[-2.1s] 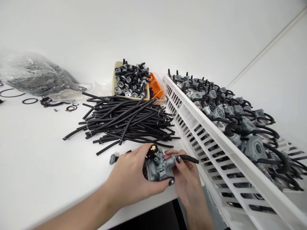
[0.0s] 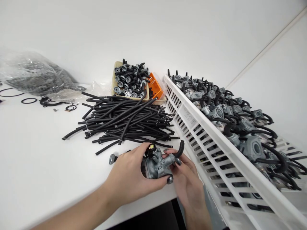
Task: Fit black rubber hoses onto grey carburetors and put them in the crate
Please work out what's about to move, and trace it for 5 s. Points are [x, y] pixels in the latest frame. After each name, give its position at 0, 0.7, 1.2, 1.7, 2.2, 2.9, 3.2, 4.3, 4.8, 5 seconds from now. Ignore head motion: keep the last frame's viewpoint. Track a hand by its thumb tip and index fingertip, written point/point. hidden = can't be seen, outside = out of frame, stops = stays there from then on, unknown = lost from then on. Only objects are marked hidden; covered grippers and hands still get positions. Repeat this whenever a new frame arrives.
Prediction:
right hand: [178, 159]/[170, 152] [175, 158]/[169, 153] [171, 160]/[170, 147] [176, 159]/[178, 147] [175, 160]/[176, 146] [179, 157]/[175, 146] [176, 155]/[174, 146] [178, 156]/[170, 150] [174, 157]/[169, 150] [174, 158]/[169, 150]

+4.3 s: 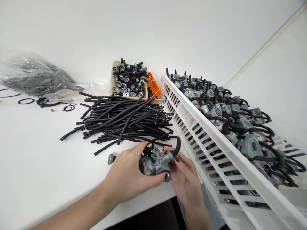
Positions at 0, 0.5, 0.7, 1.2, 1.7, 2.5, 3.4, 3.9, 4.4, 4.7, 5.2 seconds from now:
grey cap with curved black rubber sleeve: [177, 149] [177, 151] [178, 154] [177, 154] [176, 152] [180, 154] [179, 155] [175, 149] [175, 151] [176, 153] [177, 155]
right hand: [176, 155]/[168, 149] [172, 156]/[167, 149] [173, 157]/[168, 149] [178, 158]/[168, 151] [173, 160]/[169, 149] [175, 158]/[169, 153] [172, 158]/[168, 153] [174, 157]/[167, 151] [173, 158]/[168, 153] stops

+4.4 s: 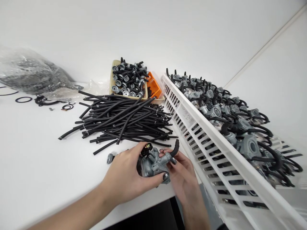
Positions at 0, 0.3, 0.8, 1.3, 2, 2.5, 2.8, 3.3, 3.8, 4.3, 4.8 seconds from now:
left hand: [160, 169]/[153, 153] [161, 173]/[154, 153] [160, 174]/[154, 152] [160, 172]/[152, 152] [160, 175]/[153, 152] [160, 172]/[152, 152] [160, 175]/[154, 152] [159, 174]/[153, 152] [161, 172]/[152, 152] [161, 174]/[153, 152] [160, 175]/[154, 153]
right hand: [173, 158]/[167, 153] [170, 160]/[168, 151] [171, 160]/[167, 155] [170, 162]/[169, 153] [171, 162]/[166, 155] [172, 161]/[169, 158] [171, 162]/[166, 153] [170, 163]/[167, 155] [173, 163]/[172, 159] [171, 161]/[167, 153] [171, 163]/[164, 151]

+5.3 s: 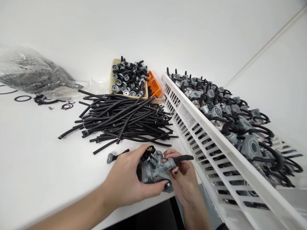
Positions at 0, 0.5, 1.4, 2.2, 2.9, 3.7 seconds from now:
grey carburetor: [153, 169] [155, 175] [154, 171] [142, 151] [140, 152] [135, 154]
grey cap with curved black rubber sleeve: [180, 158] [183, 165] [183, 161] [148, 120] [141, 118] [135, 119]
left hand: [162, 180]/[156, 154] [160, 182]/[157, 164] [163, 178]/[157, 162] [142, 138]/[143, 136] [135, 136]/[137, 140] [127, 141]/[137, 138]
right hand: [175, 168]/[168, 159] [176, 176]/[168, 164] [185, 167]/[178, 158] [181, 157]/[177, 157] [166, 163]/[163, 153] [126, 109]/[119, 106]

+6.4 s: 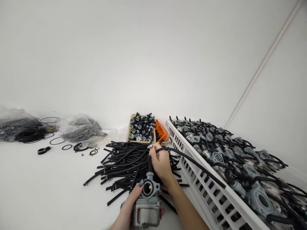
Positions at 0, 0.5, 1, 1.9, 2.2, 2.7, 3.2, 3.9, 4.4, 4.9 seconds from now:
grey carburetor: [147, 202] [149, 201] [150, 200] [150, 202] [150, 202] [149, 202] [149, 200] [153, 198] [149, 202] [148, 206]
long black rubber hose: [191, 160] [191, 155] [194, 153] [195, 155] [196, 157] [193, 154] [199, 164] outside outside outside
left hand: [145, 182]/[155, 187] [145, 183]/[155, 186] [147, 181]/[156, 185] [148, 181]/[155, 186] [147, 182]/[154, 183] [146, 181]/[156, 184] [145, 181]/[155, 184] [148, 184]/[149, 177] [149, 189]/[149, 186] [149, 194]/[147, 184]
right hand: [151, 146]/[147, 150] [153, 146]/[149, 148] [154, 146]/[150, 149] [153, 146]/[150, 149] [153, 146]/[150, 149] [154, 145]/[151, 148] [170, 149]/[164, 154] [181, 224]/[182, 226] outside outside

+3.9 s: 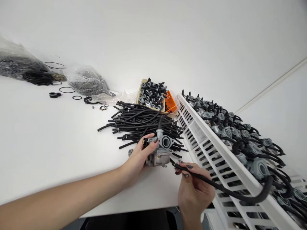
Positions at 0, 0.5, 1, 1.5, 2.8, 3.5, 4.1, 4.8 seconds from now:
grey carburetor: [160, 149] [159, 151] [158, 152] [157, 151] [154, 152] [152, 150] [156, 154] [162, 164]
grey cap with curved black rubber sleeve: [160, 123] [157, 123] [158, 124] [157, 125] [157, 127] [153, 125] [159, 125] [170, 135]
long black rubber hose: [225, 190] [223, 185] [218, 186] [218, 191] [206, 201] [187, 198] [221, 175] [188, 153]
left hand: [159, 138]/[157, 135] [161, 140]/[158, 140] [162, 143]/[156, 139] [160, 141]/[154, 141] [161, 144]/[152, 141] [159, 141]/[148, 138] [162, 142]/[156, 142] [163, 149]/[163, 149]
right hand: [184, 169]/[188, 169] [184, 171]/[188, 172] [180, 175]/[183, 177] [176, 180]/[179, 180] [166, 171]/[172, 181] [163, 166]/[170, 178] [183, 169]/[179, 167] [174, 165]/[182, 163]

